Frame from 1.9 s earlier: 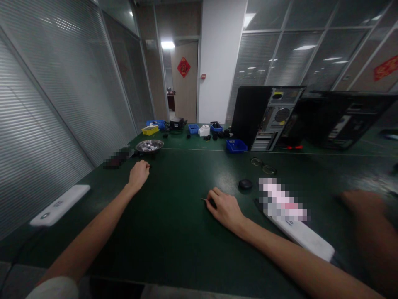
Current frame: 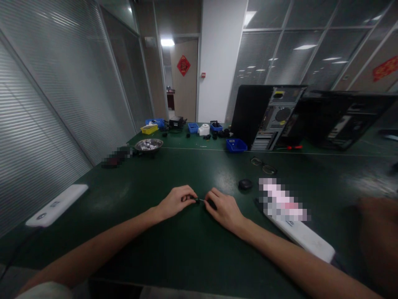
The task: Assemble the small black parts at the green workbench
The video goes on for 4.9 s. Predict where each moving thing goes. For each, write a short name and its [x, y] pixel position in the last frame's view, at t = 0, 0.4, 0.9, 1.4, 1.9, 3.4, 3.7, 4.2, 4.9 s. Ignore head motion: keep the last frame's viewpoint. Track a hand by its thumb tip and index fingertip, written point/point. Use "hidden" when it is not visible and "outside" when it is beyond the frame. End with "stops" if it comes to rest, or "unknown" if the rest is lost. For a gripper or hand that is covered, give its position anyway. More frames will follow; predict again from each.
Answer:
small black plastic part: [193, 200] [196, 203] [194, 201] [194, 201] [196, 201] [133, 165] [132, 166] [132, 165] [192, 198]
left hand: [195, 202]/[197, 199] [197, 204]/[201, 203] [199, 204]/[205, 200] [196, 204]/[205, 198] [198, 204]/[204, 201] [132, 168]/[135, 166] [132, 168]/[133, 167] [132, 166]/[132, 166] [195, 200]/[197, 199]

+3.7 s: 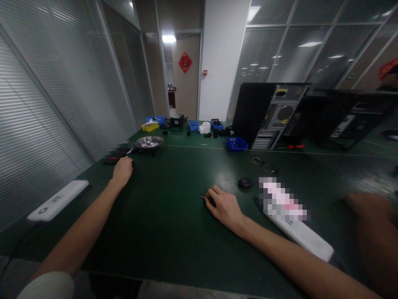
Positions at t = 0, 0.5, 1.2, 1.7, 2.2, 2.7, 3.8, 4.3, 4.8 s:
small black plastic part: [132, 163] [132, 162] [192, 196] [193, 197] [194, 198] [193, 201] [190, 192] [143, 164] [142, 164]
left hand: [133, 165]/[134, 164] [132, 163]/[132, 163] [195, 197]/[197, 196] [195, 199]/[198, 197] [197, 203]/[201, 201] [196, 203]/[206, 195] [192, 195]/[199, 191] [145, 165]/[145, 162] [145, 164]/[146, 162]

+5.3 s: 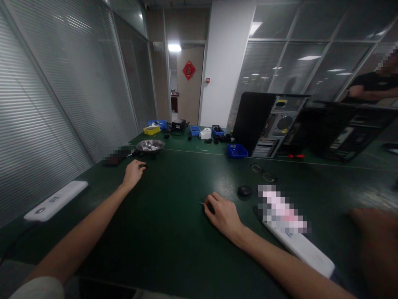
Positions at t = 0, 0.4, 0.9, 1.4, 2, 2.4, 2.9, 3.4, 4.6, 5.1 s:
small black plastic part: [143, 167] [144, 167] [144, 167] [144, 168] [144, 168] [163, 171] [191, 203] [192, 207] [194, 207] [196, 208]
left hand: [144, 168]/[146, 165] [144, 167]/[147, 166] [144, 167]/[146, 166] [144, 168]/[145, 168] [144, 167]/[146, 168] [164, 172]/[167, 172] [194, 209]/[196, 202] [193, 209]/[198, 206] [195, 209]/[206, 200] [199, 213]/[205, 209]

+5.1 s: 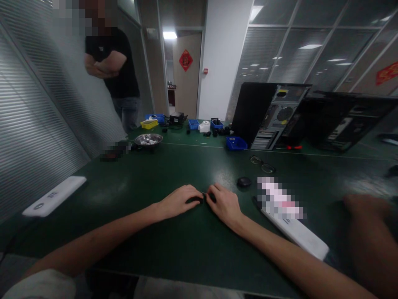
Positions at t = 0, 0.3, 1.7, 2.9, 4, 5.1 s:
small black plastic part: [197, 199] [174, 177] [135, 162] stops
left hand: [199, 204]/[206, 200] [176, 178]/[180, 172] [136, 161]/[140, 159] [135, 162]/[137, 162] stops

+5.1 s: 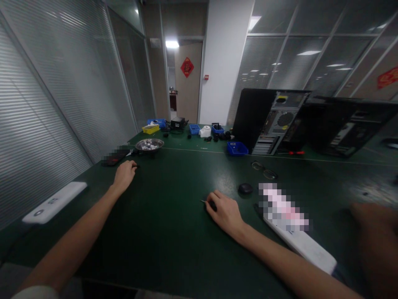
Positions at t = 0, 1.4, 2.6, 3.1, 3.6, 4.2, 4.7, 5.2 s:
small black plastic part: [135, 168] [195, 203] [164, 174] [136, 166] stops
left hand: [136, 168]/[138, 166] [197, 206]/[205, 200] [163, 176]/[167, 171] [135, 168]/[140, 165] [135, 167]/[139, 165] [134, 167]/[138, 165] [134, 167]/[137, 166] [134, 167]/[135, 168]

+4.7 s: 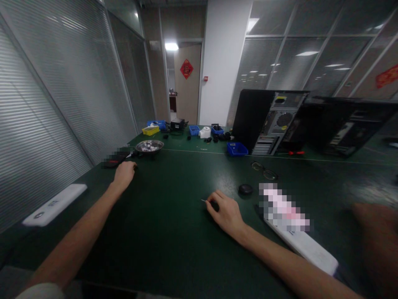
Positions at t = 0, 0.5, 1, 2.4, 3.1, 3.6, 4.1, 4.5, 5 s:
small black plastic part: [135, 168] [135, 168] [135, 168] [196, 204] [196, 203] [199, 203] [168, 176] [132, 168] [132, 168]
left hand: [134, 168]/[137, 167] [134, 168]/[135, 169] [134, 168]/[135, 168] [197, 207]/[202, 205] [198, 208]/[208, 201] [198, 204]/[206, 203] [168, 177]/[172, 174] [133, 168]/[134, 166] [133, 168]/[135, 166]

